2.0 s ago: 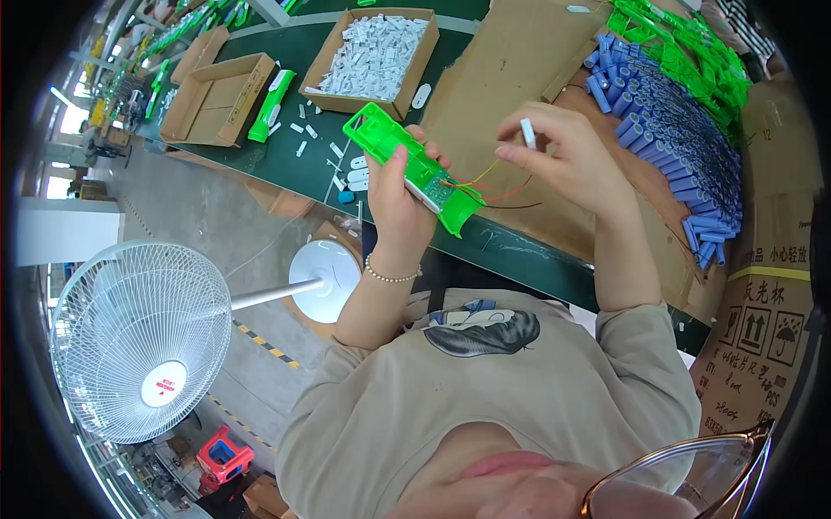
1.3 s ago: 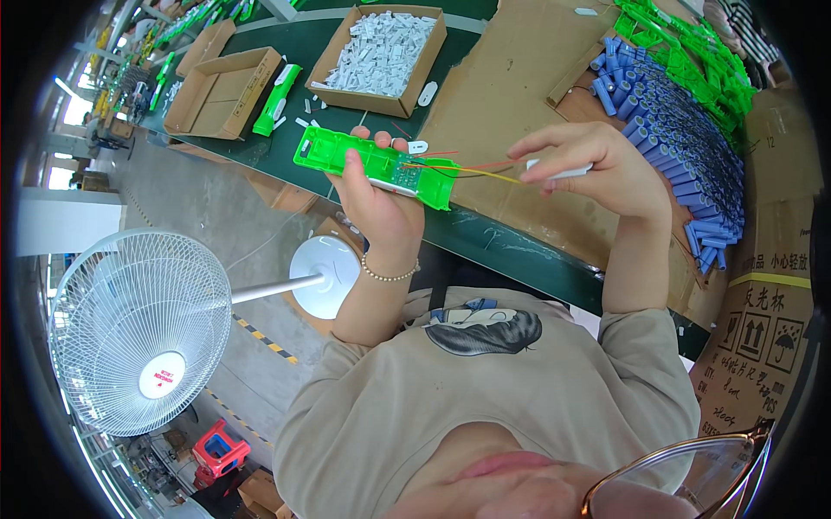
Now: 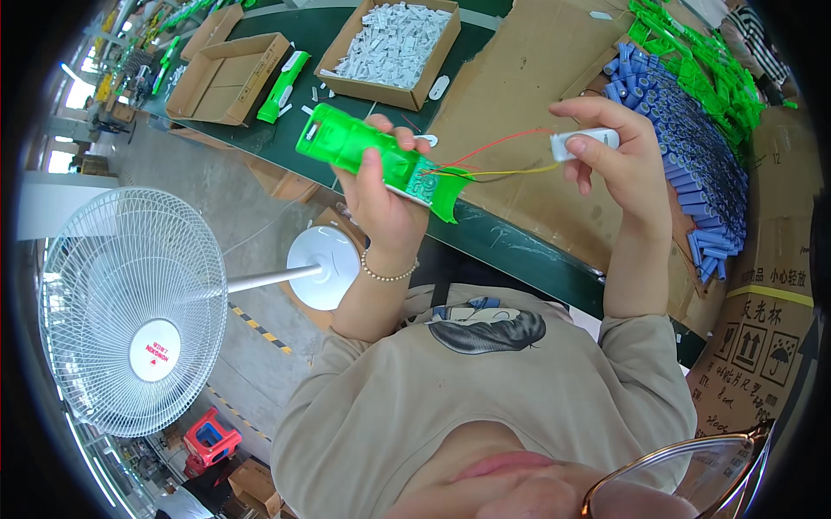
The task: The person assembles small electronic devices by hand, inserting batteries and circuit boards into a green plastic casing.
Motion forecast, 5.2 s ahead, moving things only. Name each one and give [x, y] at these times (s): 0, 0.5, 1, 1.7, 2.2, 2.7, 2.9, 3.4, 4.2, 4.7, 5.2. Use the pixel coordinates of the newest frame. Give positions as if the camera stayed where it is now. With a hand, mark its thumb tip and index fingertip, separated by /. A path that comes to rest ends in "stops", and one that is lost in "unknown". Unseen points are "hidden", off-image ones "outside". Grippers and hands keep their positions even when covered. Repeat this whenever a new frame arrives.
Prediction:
green plastic casing: [383, 162] [455, 177] [452, 173] [443, 168] [474, 181] [501, 194] [502, 187] [506, 213] [472, 138] [467, 144] [473, 156]
white wired light module: [584, 143] [589, 117] [562, 141] [581, 137] [526, 147] [478, 139] [475, 147] [503, 161] hidden hidden hidden
left hand: [361, 154]/[341, 125] [467, 158]/[447, 105] [449, 146]/[433, 106] [451, 151]/[411, 106] [457, 154]/[491, 143] [491, 177]/[507, 146] [506, 182]/[503, 139] [504, 198]/[494, 130] [477, 173]/[474, 127] [475, 168]/[473, 127] [482, 179]/[485, 137]
right hand: [569, 143]/[553, 123] [570, 130]/[570, 115] [546, 151]/[552, 154] [570, 144]/[564, 133] [538, 146]/[522, 123] [510, 154]/[505, 126] [502, 168]/[494, 140] [519, 160]/[490, 146] [499, 161]/[505, 153] [488, 198]/[495, 187] [616, 106]/[619, 105]

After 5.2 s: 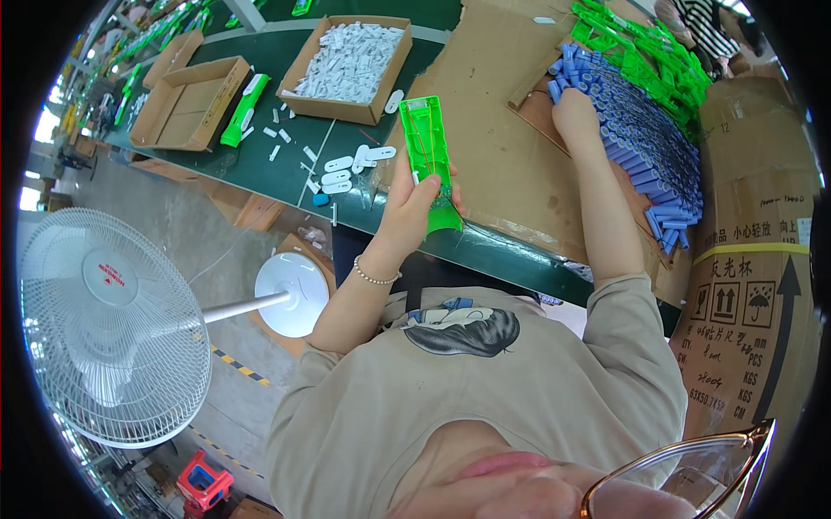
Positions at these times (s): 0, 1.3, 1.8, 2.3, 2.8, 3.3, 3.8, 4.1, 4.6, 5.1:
green plastic casing: [430, 161] [411, 154] [405, 162] [360, 201] [330, 213] [315, 193] [343, 144] [380, 134] [398, 146] [407, 149]
blue cylindrical battery: hidden [430, 156] [413, 167] [354, 193] [321, 205] [303, 183] [331, 131] [369, 116] [395, 123] [409, 128]
small white plastic tab: hidden hidden hidden hidden hidden hidden [364, 131] [407, 122] [427, 88] [409, 96]
left hand: [441, 181]/[440, 143] [424, 187]/[405, 144] [413, 194]/[392, 147] [355, 205]/[352, 181] [313, 203]/[322, 191] [291, 180]/[300, 167] [349, 130]/[338, 109] [397, 119]/[388, 102] [407, 118]/[406, 116] [420, 128]/[419, 127]
right hand: [562, 103]/[564, 102] [412, 165]/[427, 136] [403, 162]/[410, 144] [344, 164]/[342, 147] [370, 70]/[371, 67] [365, 79]/[366, 76] [374, 128]/[374, 131] [417, 117]/[417, 124] [439, 94]/[444, 101] [424, 95]/[431, 102]

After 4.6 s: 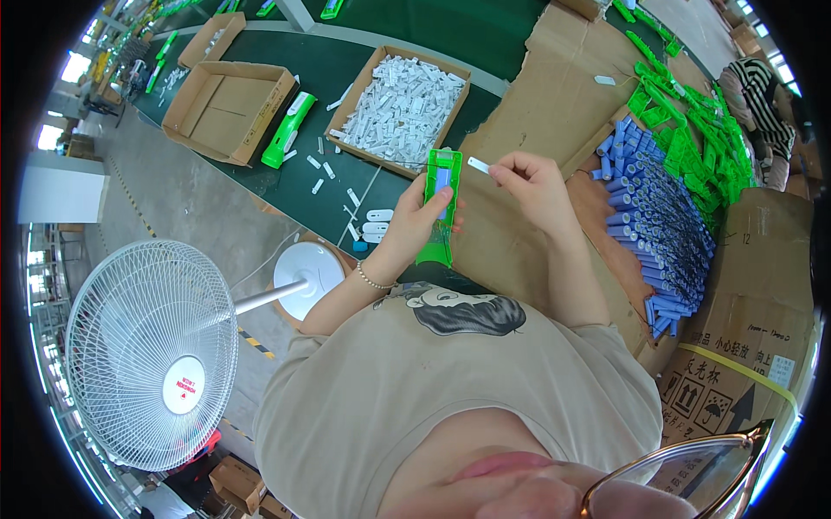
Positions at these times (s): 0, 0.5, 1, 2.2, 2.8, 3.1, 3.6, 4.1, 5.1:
green plastic casing: [440, 208] [449, 213] [448, 220] [488, 15] stops
blue cylindrical battery: [441, 188] [454, 196] [457, 205] [495, 16] stops
small white plastic tab: [479, 165] [460, 167] hidden hidden hidden hidden hidden hidden hidden
empty green plastic casing: hidden hidden hidden [674, 147] [554, 255] [562, 208] [765, 141] hidden hidden
bunch of green casings: hidden hidden hidden [732, 124] [732, 124] [732, 124] [732, 124] [723, 117] [658, 63]
left hand: [455, 194]/[453, 185] [465, 204]/[464, 197] [444, 211]/[456, 204] [431, 241]/[437, 223] [541, 233]/[546, 181] [547, 192]/[536, 159] [535, 271]/[552, 247] [522, 271]/[539, 256] [535, 277]/[553, 256]
right hand: [490, 177]/[493, 180] [475, 172]/[480, 176] [470, 163]/[459, 154] [680, 156]/[677, 142] [564, 290]/[528, 252] [571, 249]/[585, 203] [752, 145]/[755, 149] [723, 126]/[726, 129] [716, 99]/[717, 106]

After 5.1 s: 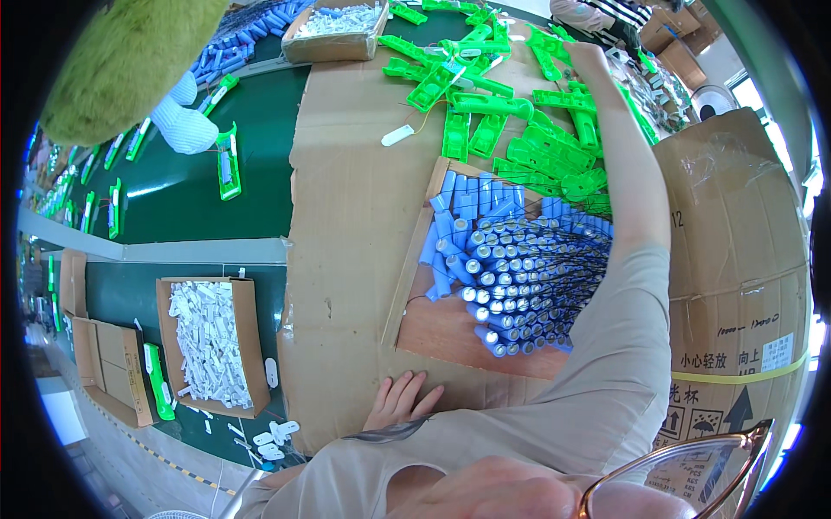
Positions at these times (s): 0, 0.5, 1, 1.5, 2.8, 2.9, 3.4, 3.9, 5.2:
bunch of green casings: [467, 54] [437, 62] [368, 107] [385, 155] stops
green plastic casing: hidden hidden [346, 74] [346, 74] [328, 75] [342, 75] outside hidden hidden
left hand: [432, 416]/[439, 387] [431, 413]/[433, 386] [436, 418]/[437, 388] [440, 415]/[444, 386] [439, 410]/[444, 385] [439, 410]/[445, 384] [441, 414]/[446, 387] [442, 410]/[445, 386] [342, 493]/[399, 447]
right hand: [556, 49]/[561, 56] [500, 48]/[502, 55] [459, 82]/[445, 76] [457, 67]/[442, 61] [363, 76]/[347, 54] [369, 79]/[348, 57] outside [568, 53]/[567, 33] [373, 491]/[322, 449]

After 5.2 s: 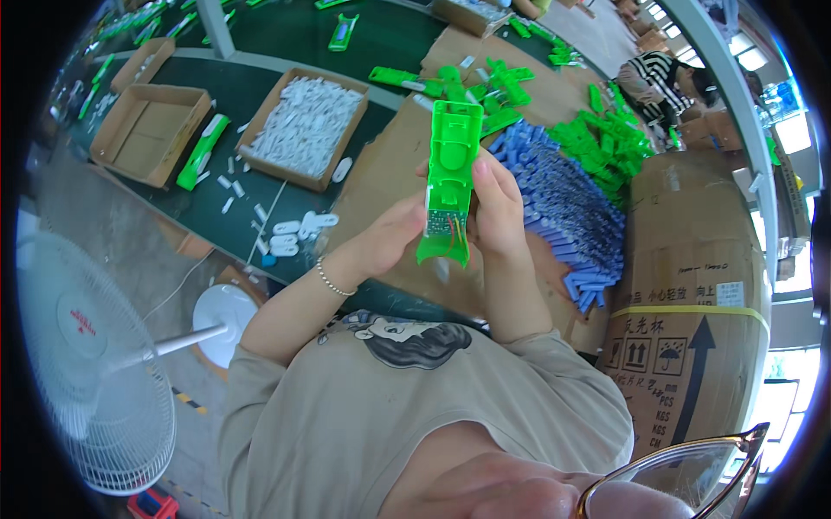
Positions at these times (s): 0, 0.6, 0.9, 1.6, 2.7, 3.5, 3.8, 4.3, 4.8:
green plastic casing: [449, 182] [324, 178] [376, 243] [406, 268] [410, 249] [399, 258] [394, 253] [377, 260] [322, 260]
white wired light module: hidden [439, 282] [459, 287] [414, 225] hidden hidden hidden hidden hidden
blue cylindrical battery: hidden hidden hidden hidden hidden [516, 207] [443, 254] [383, 256] [322, 258]
left hand: [423, 199]/[466, 205] [348, 226]/[344, 187] [370, 274]/[381, 251] [405, 301]/[403, 258] [407, 287]/[406, 249] [397, 279]/[405, 255] [395, 276]/[398, 247] [381, 284]/[380, 250] [331, 284]/[328, 245]
right hand: [485, 159]/[440, 149] [429, 305]/[415, 258] [445, 304]/[431, 289] [417, 262]/[428, 226] [425, 266]/[428, 257] [518, 204]/[528, 194] [456, 240]/[463, 228] [391, 249]/[396, 238] [314, 235]/[318, 209]

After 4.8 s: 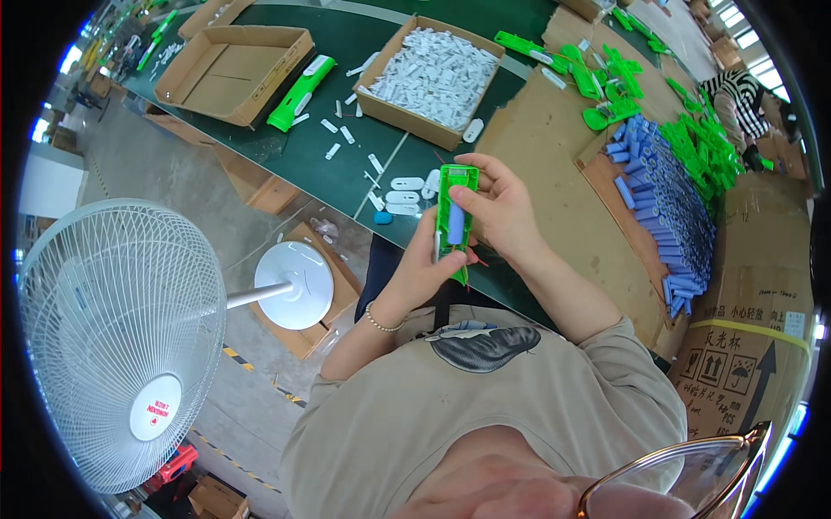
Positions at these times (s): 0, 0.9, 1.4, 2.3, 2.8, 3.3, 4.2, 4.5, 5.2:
green plastic casing: [456, 221] [327, 210] [440, 206] [507, 250] [498, 238] [515, 246] [513, 10] [537, 12] [537, 12]
blue cylindrical battery: [456, 219] [357, 204] [435, 192] [464, 207] [463, 207] [492, 222] hidden hidden hidden
small white plastic tab: hidden hidden [512, 170] [502, 213] [501, 205] [495, 185] hidden hidden hidden
green plastic casing: [532, 51] [532, 51] [532, 51] [532, 51] [532, 51] [532, 51] [532, 51] [533, 54] [488, 214]
left hand: [460, 250]/[461, 205] [372, 222]/[368, 200] [471, 213]/[445, 170] [494, 234]/[483, 194] [487, 232]/[471, 196] [502, 243]/[493, 218] [495, 261]/[498, 234] [494, 253]/[498, 233] [500, 242]/[484, 196]
right hand: [456, 191]/[458, 164] [430, 90]/[426, 82] [518, 181]/[520, 171] [511, 223]/[511, 218] [516, 215]/[521, 208] [516, 189]/[523, 189] [514, 20]/[530, 30] [533, 69]/[550, 64] [514, 128]/[515, 114]

